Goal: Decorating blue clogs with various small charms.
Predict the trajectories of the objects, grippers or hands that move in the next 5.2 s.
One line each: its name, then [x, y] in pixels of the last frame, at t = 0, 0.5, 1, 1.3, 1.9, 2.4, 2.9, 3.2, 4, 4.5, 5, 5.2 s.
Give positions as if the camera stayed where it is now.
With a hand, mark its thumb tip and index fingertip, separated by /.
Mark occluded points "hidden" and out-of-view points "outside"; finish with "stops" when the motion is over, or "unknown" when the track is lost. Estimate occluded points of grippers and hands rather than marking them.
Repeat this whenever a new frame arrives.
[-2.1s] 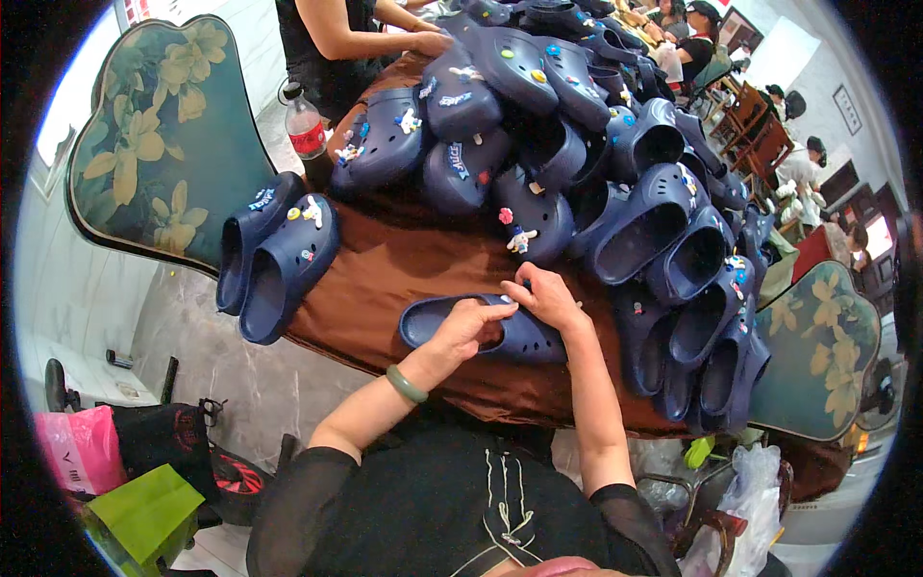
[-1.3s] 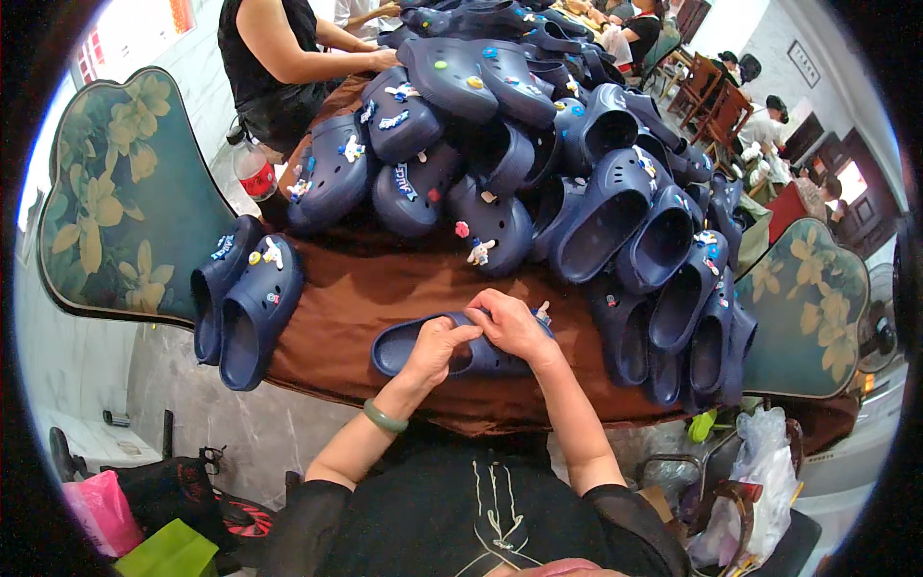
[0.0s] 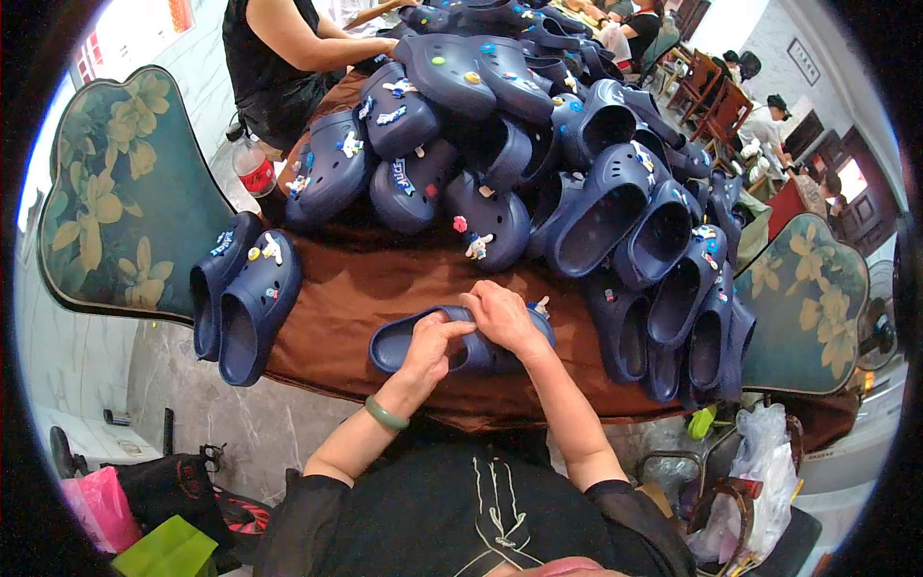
navy blue clog: [460, 342] [462, 341] [462, 342] [463, 343] [460, 345] [471, 346] [456, 339] [455, 345] [455, 356] [441, 331] [428, 343] [430, 331]
small pale heart charm: hidden hidden hidden hidden hidden hidden hidden hidden [479, 325] [432, 304] [428, 318] [428, 307]
left hand: [470, 323]/[465, 315] [470, 322]/[467, 316] [469, 318]/[467, 321] [458, 303]/[463, 320] [457, 299]/[465, 320] [495, 306]/[480, 329] [509, 350]/[510, 343] [499, 360]/[503, 347] [500, 373]/[513, 353] [465, 346]/[476, 321] [468, 357]/[474, 319] [465, 347]/[471, 312]
right hand: [465, 296]/[474, 299] [463, 290]/[475, 298] [469, 307]/[477, 309] [470, 311]/[480, 308] [475, 309]/[478, 306] [487, 301]/[487, 299] [479, 314]/[477, 311] [473, 311]/[476, 308] [507, 312]/[507, 318] [555, 320]/[561, 309] [535, 318]/[541, 308] [533, 309]/[545, 296]

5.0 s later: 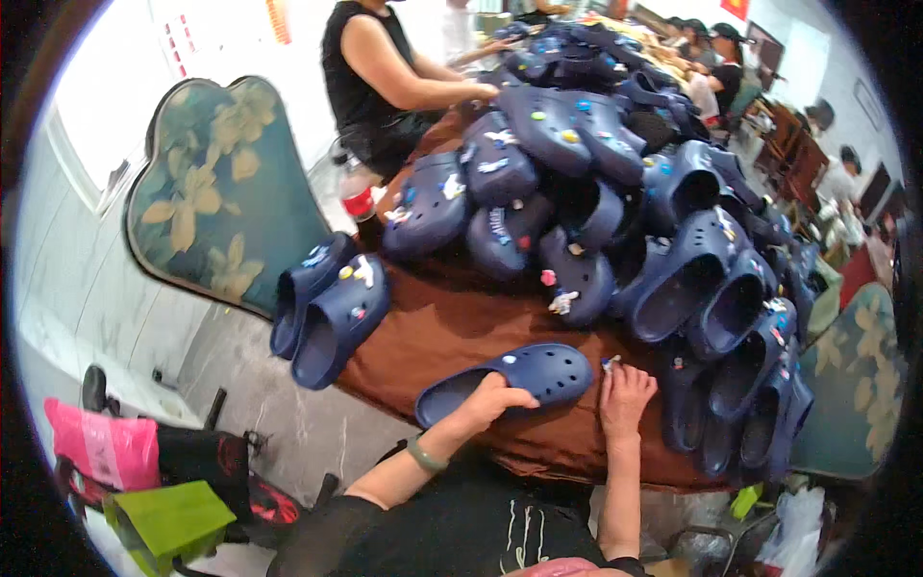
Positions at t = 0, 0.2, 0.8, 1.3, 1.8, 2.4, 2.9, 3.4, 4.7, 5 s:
navy blue clog: [505, 382] [509, 372] [509, 380] [507, 383] [506, 381] [508, 374] [519, 380] [525, 381] [511, 385] [516, 389]
small pale heart charm: [509, 359] [511, 349] [512, 357] [514, 359] [519, 356] [524, 348] [532, 360] [529, 354] [535, 365] [534, 360]
white bunny character charm: [611, 364] [611, 360] [612, 359] [566, 357] [559, 355] [569, 368] [577, 382] [577, 377] hidden hidden
left hand: [539, 402]/[552, 368] [538, 392]/[550, 361] [542, 398]/[551, 368] [542, 400]/[554, 373] [537, 399]/[557, 375] [532, 397]/[554, 381] [531, 410]/[558, 395] [525, 408]/[547, 391] [532, 417]/[542, 411] [537, 372]/[551, 370]
right hand: [609, 377]/[617, 368] [609, 367]/[622, 356] [623, 374]/[627, 358] [583, 367]/[583, 353] [598, 378]/[584, 359] [590, 371]/[592, 365] [581, 398]/[579, 386] [588, 387]/[590, 369] [549, 355]/[564, 360] [566, 337]/[576, 348]

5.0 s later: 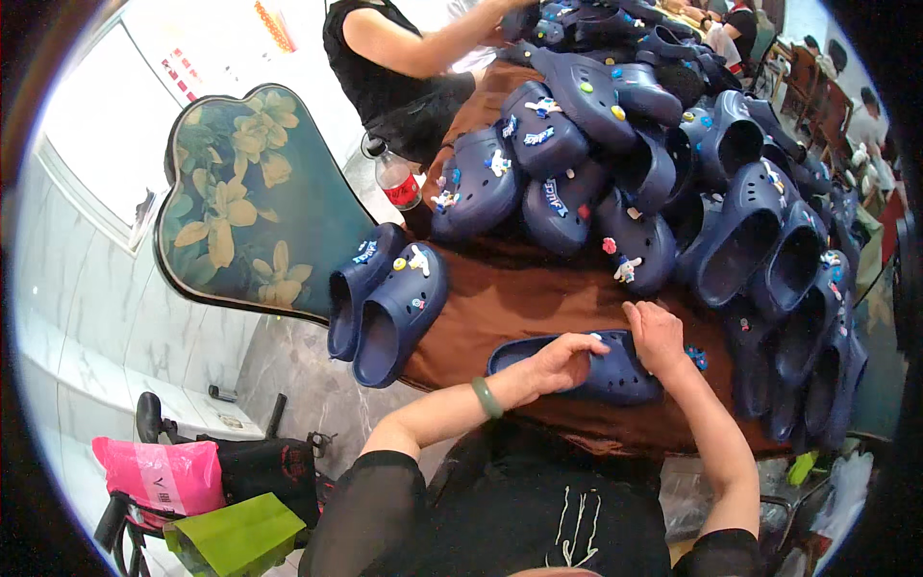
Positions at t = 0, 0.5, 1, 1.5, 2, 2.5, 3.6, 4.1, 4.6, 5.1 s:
navy blue clog: [580, 369] [580, 371] [579, 379] [579, 373] [584, 380] [580, 371] [600, 353] [594, 360] [586, 350] [576, 363]
small pale heart charm: [596, 338] [595, 364] [596, 380] [597, 365] [599, 372] [593, 348] [586, 324] [584, 334] [584, 321] [583, 337]
white bunny character charm: hidden [653, 375] [653, 387] [651, 373] [654, 388] [649, 361] [644, 329] [643, 337] [646, 326] [642, 341]
blue flower charm: hidden hidden hidden hidden hidden hidden [687, 348] [684, 346] [631, 361] [616, 383]
left hand: [601, 350]/[614, 346] [595, 399]/[620, 378] [595, 414]/[620, 387] [600, 385]/[627, 371] [592, 383]/[628, 370] [617, 361]/[634, 354] [596, 347]/[603, 350] [595, 353]/[607, 354] [590, 341]/[598, 350] [612, 373]/[600, 371]
right hand: [625, 309]/[636, 319] [647, 378]/[639, 349] [648, 399]/[645, 355] [648, 380]/[648, 340] [654, 393]/[659, 346] [649, 369]/[644, 342] [708, 372]/[711, 365] [687, 353]/[692, 343] [628, 371]/[635, 357] [618, 407]/[620, 383]

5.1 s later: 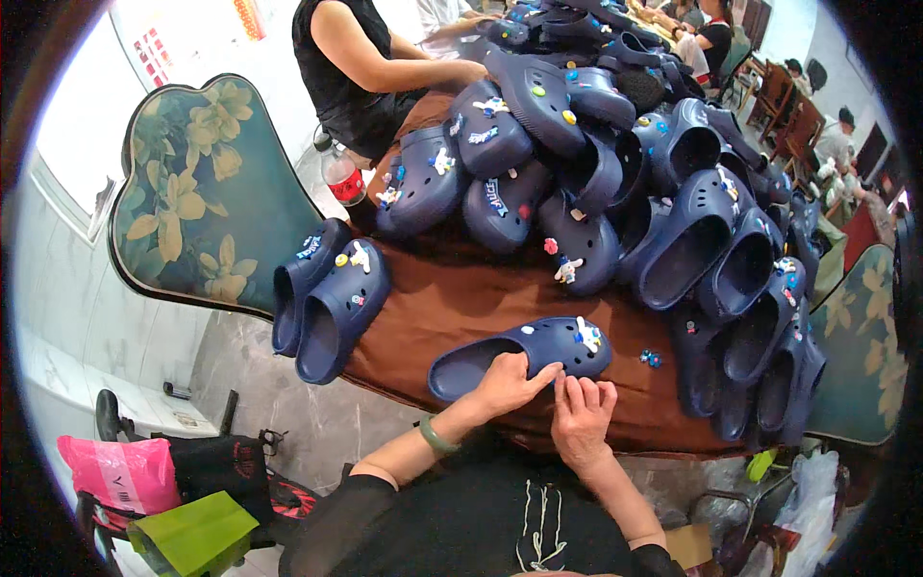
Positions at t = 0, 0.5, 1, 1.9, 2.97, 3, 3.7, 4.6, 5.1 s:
white bunny character charm: [587, 335] [589, 323] [591, 328] [586, 325] [576, 344] [574, 344] [577, 344] [576, 343] [582, 353]
blue flower charm: [560, 375] [566, 362] [571, 365] hidden [531, 372] [530, 373] [533, 378] stops
lollipop charm with pink bow: [646, 355] [646, 355] [646, 355] [646, 355] [649, 345] [641, 348] [566, 372] stops
left hand: [556, 365]/[544, 363] [559, 362]/[549, 359] [558, 358]/[550, 354] [549, 363]/[541, 355] [534, 378]/[530, 364] [533, 379]/[528, 365] [538, 390]/[536, 370] [540, 389]/[539, 372] [532, 394]/[534, 375]
right hand: [562, 400]/[564, 375] [563, 389]/[568, 363] [571, 375]/[573, 363] [546, 390]/[558, 364] [646, 351]/[650, 340] [641, 356]/[645, 342] [566, 386]/[571, 369] [566, 379]/[570, 367] [574, 400]/[572, 384]

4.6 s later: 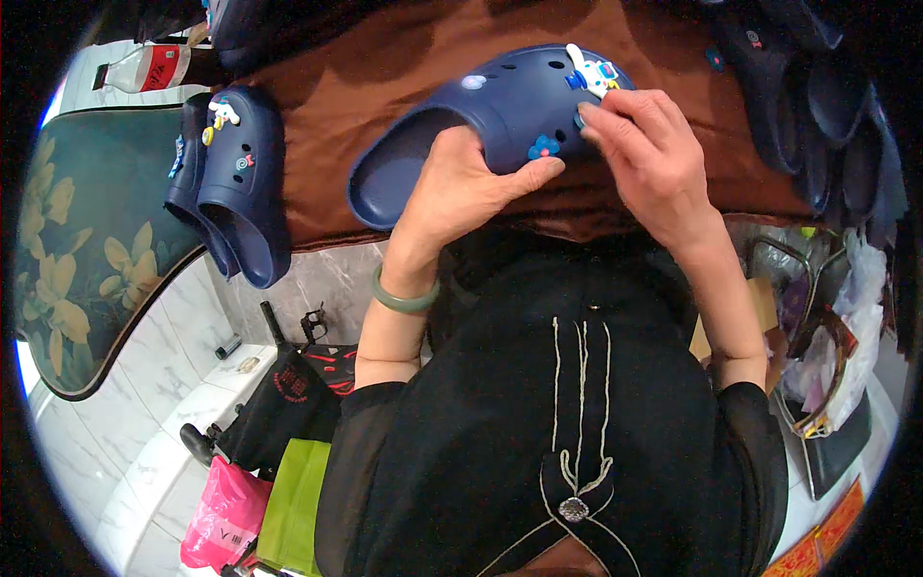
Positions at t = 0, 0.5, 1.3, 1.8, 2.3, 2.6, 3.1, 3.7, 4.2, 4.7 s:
navy blue clog: [483, 123] [493, 115] [510, 119] [478, 150] [481, 126] [479, 129] [491, 126] [495, 146] [486, 161] [480, 132]
small pale heart charm: [473, 82] [487, 73] [482, 86] [496, 134] [508, 93] [506, 90] [500, 82] [513, 123] [524, 145] [484, 108]
white bunny character charm: [591, 74] [606, 87] [611, 101] hidden hidden hidden hidden [633, 152] [642, 179] [622, 108]
blue flower charm: [544, 147] [540, 151] [537, 173] [550, 211] [555, 172] [554, 169] [548, 158] [555, 205] [556, 228] [547, 188]
lollipop charm with pink bow: [583, 121] [588, 128] [599, 149] [601, 192] hidden hidden hidden [607, 192] [601, 222] [599, 163]
blue flower charm: [714, 59] [714, 59] [639, 85] [574, 113] [555, 97] [544, 89] [527, 76] [554, 101] [558, 124] [526, 82]
left hand: [557, 166]/[543, 134] [545, 175]/[536, 141] [527, 166]/[527, 112] [546, 224]/[540, 135] [540, 184]/[543, 134] [542, 138]/[548, 146] [497, 91]/[502, 89] [517, 169]/[540, 112] [525, 205]/[544, 108] [490, 163]/[503, 118]
right hand: [593, 136]/[595, 115] [615, 166]/[605, 141] [708, 68]/[715, 48] [609, 124]/[597, 98] [557, 113]/[544, 81] [547, 92]/[540, 77] [546, 89]/[546, 78] [563, 116]/[551, 67] [568, 144]/[530, 77] [624, 55]/[611, 36]

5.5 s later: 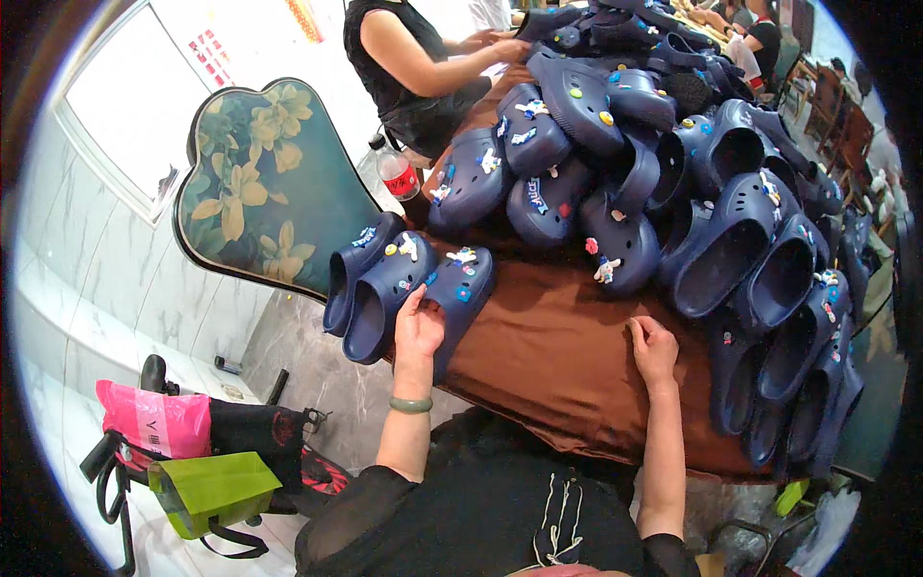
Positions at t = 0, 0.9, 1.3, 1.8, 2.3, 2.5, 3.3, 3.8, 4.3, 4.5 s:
navy blue clog: [453, 300] [442, 309] [444, 304] [445, 302] [443, 302] [397, 283] [329, 255] [330, 253] [325, 258] [330, 248]
white bunny character charm: [463, 257] [460, 261] [459, 254] [462, 254] [454, 252] [397, 229] [318, 203] [321, 203] [326, 208] [315, 198]
blue flower charm: [463, 293] [462, 297] [460, 290] [461, 292] [451, 294] [385, 286] [313, 234] [313, 233] [313, 232] hidden
left hand: [417, 284]/[423, 279] [472, 318]/[461, 306] [471, 313]/[460, 302] [470, 314]/[459, 304] [455, 310]/[454, 306] [391, 300]/[389, 290] [312, 246]/[315, 243] [293, 252]/[305, 249] [301, 235]/[311, 231] [316, 230]/[323, 227]

